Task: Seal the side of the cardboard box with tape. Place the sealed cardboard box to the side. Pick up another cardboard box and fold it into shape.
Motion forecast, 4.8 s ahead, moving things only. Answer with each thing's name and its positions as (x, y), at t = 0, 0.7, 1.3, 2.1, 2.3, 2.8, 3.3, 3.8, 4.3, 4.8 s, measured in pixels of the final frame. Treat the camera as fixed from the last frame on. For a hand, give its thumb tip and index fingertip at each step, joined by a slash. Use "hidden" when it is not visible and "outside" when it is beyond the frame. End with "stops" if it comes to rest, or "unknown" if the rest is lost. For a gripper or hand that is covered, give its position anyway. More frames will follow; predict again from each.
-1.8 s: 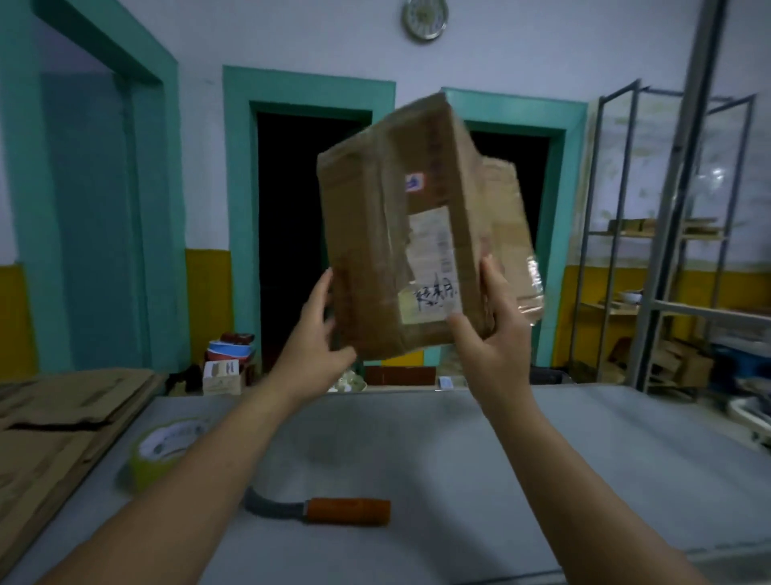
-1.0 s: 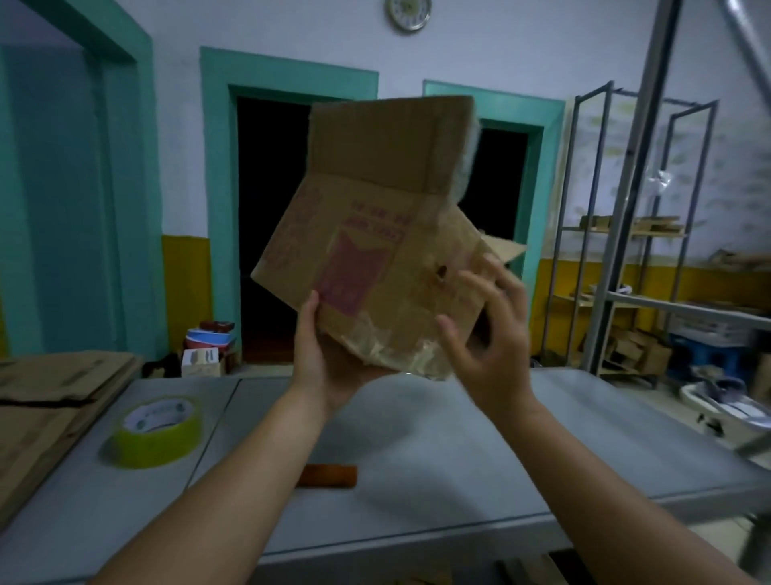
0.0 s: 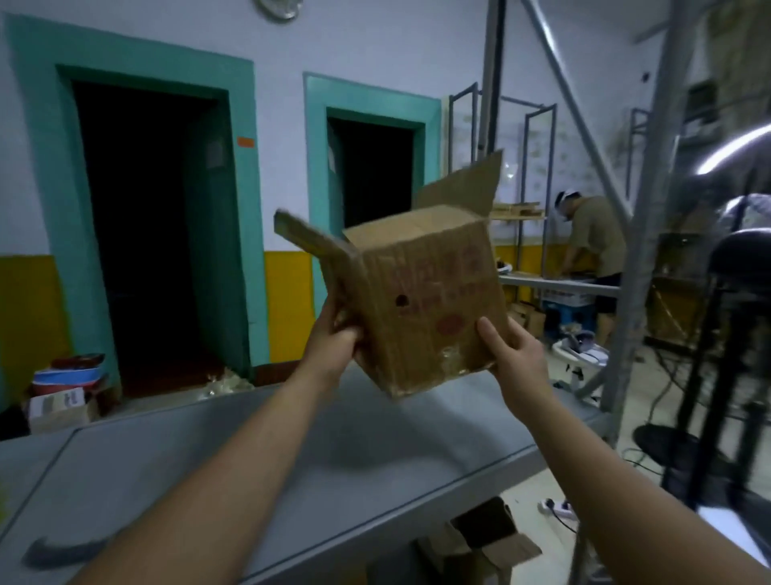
taped cardboard box with red print: (416, 296) (513, 333) (411, 323) stops
cardboard box with black print: hidden hidden hidden hidden hidden hidden outside (37, 324) (118, 307) (161, 382)
left hand: (367, 325)/(358, 281) (521, 380)/(479, 328) (429, 373)/(416, 344) outside outside outside outside (16, 273)/outside (129, 334)/(86, 300) (153, 380)/(133, 347)
right hand: (483, 320)/(482, 311) (545, 374)/(559, 359) (419, 405)/(419, 376) outside outside outside outside (178, 254)/(183, 230) (196, 283)/(209, 247) (241, 346)/(235, 322)

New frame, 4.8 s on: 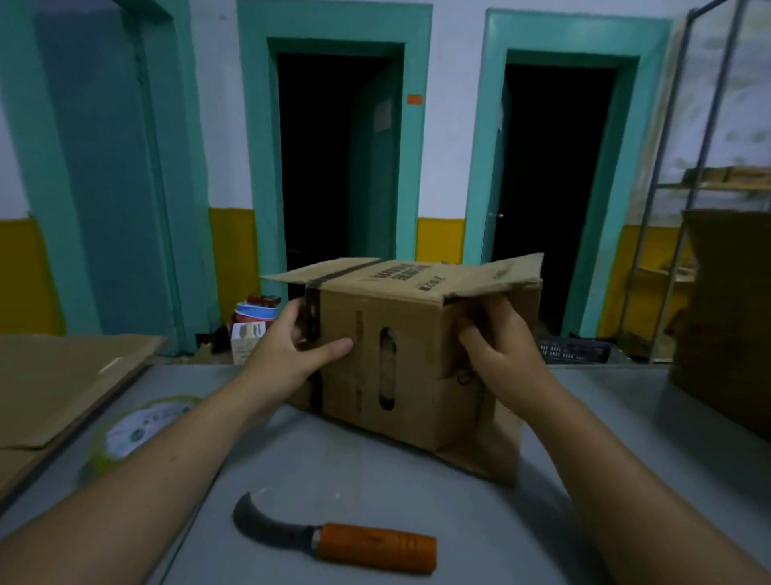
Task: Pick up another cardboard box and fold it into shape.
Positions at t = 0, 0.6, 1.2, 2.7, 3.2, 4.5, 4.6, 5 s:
cardboard box with black print: (404, 356) (392, 351) (390, 352) (393, 358) (384, 362) (377, 342) (386, 348) (394, 335)
left hand: (354, 338)/(330, 295) (342, 340)/(311, 290) (343, 330)/(319, 292) (356, 346)/(360, 287) (349, 299)/(349, 281) (354, 353)/(340, 335) (362, 353)/(347, 336) (371, 354)/(358, 287)
right hand: (456, 315)/(453, 281) (541, 286)/(529, 284) (529, 287)/(518, 289) (506, 319)/(500, 283) (488, 312)/(480, 306) (461, 370)/(467, 351) (463, 357)/(479, 332) (468, 346)/(467, 331)

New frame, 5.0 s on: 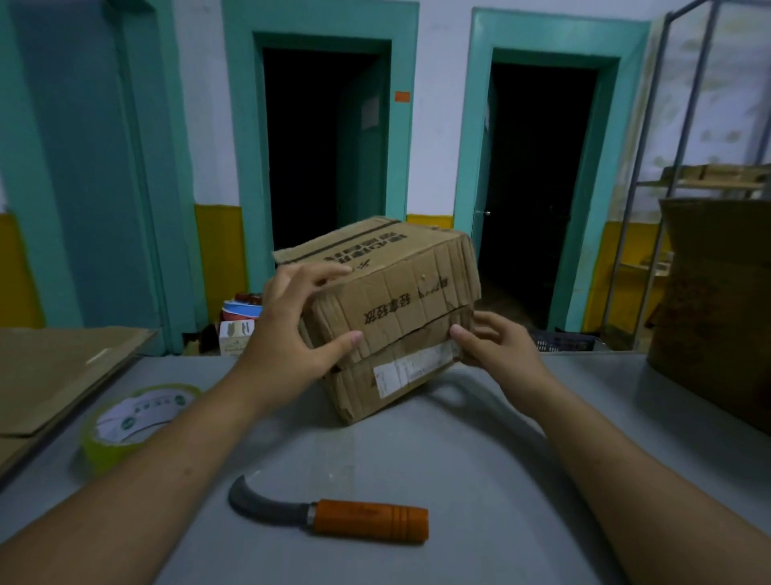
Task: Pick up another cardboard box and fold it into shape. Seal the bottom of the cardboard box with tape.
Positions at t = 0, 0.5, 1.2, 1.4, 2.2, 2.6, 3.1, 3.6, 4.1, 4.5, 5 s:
cardboard box with black print: (385, 316) (403, 331) (391, 337) stops
yellow tape roll: (140, 425) (140, 425) (140, 425) (140, 425) (121, 457) (232, 305) (342, 243) (353, 279) (341, 284) (294, 284) (299, 311)
left hand: (362, 336)/(349, 270) (382, 364)/(328, 270) (362, 325)/(307, 231) (356, 313)/(323, 227) (174, 454)/(147, 458) (239, 349)/(234, 327) (338, 312)/(329, 291) (317, 363)/(319, 343) (322, 353)/(312, 335) (321, 344)/(305, 327) (339, 371)/(318, 348)
right hand: (457, 331)/(456, 317) (435, 336)/(450, 285) (422, 323)/(472, 236) (417, 312)/(435, 239) (297, 392)/(271, 345) (352, 322)/(380, 242) (374, 304)/(406, 240) (426, 273)/(408, 246) (381, 323)/(392, 248) (351, 331)/(369, 271) (384, 304)/(379, 309)

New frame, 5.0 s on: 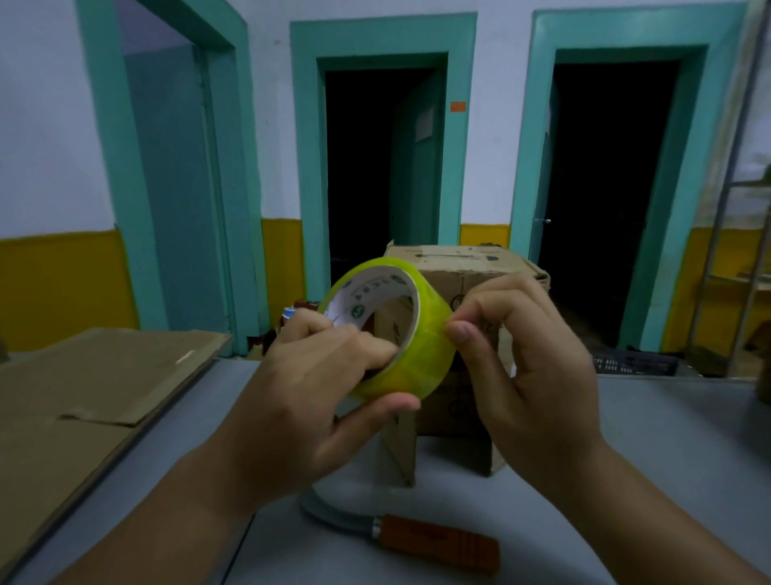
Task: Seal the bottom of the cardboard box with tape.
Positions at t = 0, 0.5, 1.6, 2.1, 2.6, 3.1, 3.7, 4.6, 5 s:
yellow tape roll: (388, 332) (377, 330) (370, 335) (362, 327) (366, 338) (359, 335) (362, 337) (367, 341) (378, 340)
left hand: (414, 389)/(392, 365) (411, 389)/(385, 363) (396, 386)/(381, 359) (386, 376)/(371, 356) (392, 390)/(378, 364) (382, 366)/(364, 354) (393, 376)/(371, 358) (402, 378)/(384, 357) (399, 382)/(384, 364)
right hand: (457, 322)/(451, 326) (462, 329)/(456, 332) (453, 332)/(437, 319) (446, 332)/(481, 269) (446, 341)/(469, 293) (454, 346)/(452, 303) (442, 344)/(434, 324) (434, 352)/(435, 316) (443, 340)/(433, 294)

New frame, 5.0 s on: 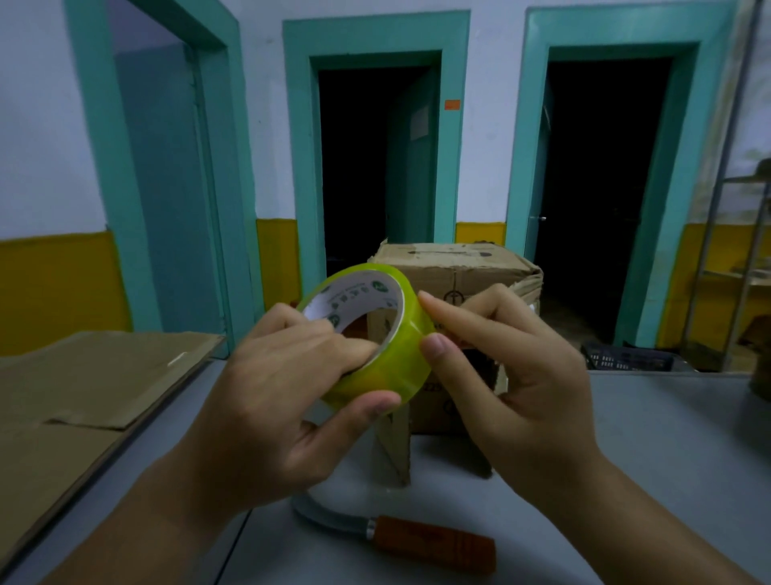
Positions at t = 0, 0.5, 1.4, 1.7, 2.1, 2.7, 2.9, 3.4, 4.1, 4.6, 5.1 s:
yellow tape roll: (365, 338) (368, 339) (377, 318) (380, 312) (366, 328) (363, 327) (368, 329) (358, 324) (340, 319) (332, 303) (332, 380)
left hand: (391, 381)/(375, 363) (394, 383)/(382, 359) (380, 366)/(369, 335) (385, 371)/(374, 337) (395, 381)/(390, 358) (394, 373)/(389, 358) (397, 380)/(387, 361) (384, 369)/(392, 336) (361, 347)/(379, 336) (344, 331)/(347, 313) (341, 420)/(337, 376)
right hand: (435, 338)/(425, 291) (437, 331)/(427, 312) (447, 328)/(459, 285) (432, 338)/(439, 290) (425, 349)/(423, 323) (431, 346)/(460, 299) (445, 332)/(481, 299) (460, 325)/(477, 293) (425, 372)/(429, 300) (372, 539)/(355, 497) outside/(323, 571)

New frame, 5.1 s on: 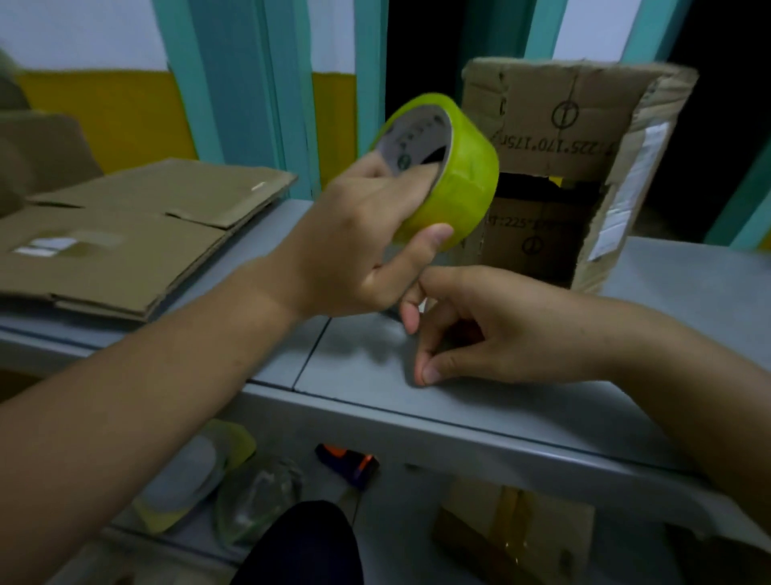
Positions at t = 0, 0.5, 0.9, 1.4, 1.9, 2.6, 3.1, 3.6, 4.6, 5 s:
yellow tape roll: (434, 169) (423, 177) (437, 167) (432, 168) (385, 61) (407, 59) (414, 70) (417, 91) stops
left hand: (443, 204)/(435, 173) (430, 202)/(426, 203) (451, 198)/(445, 163) (451, 204)/(442, 194) (394, 77)/(404, 89) (419, 99)/(421, 100) (436, 99)/(426, 111) (441, 111)/(425, 127) (444, 109)/(437, 122) (440, 120)/(427, 131)
right hand: (421, 377)/(414, 330) (419, 326)/(419, 315) (474, 188)/(485, 112) (480, 183)/(480, 138) (401, 71)/(409, 14) (456, 49)/(449, 31) (478, 48)/(475, 44) (480, 63)/(478, 55) (486, 72)/(479, 51) (474, 74)/(474, 66)

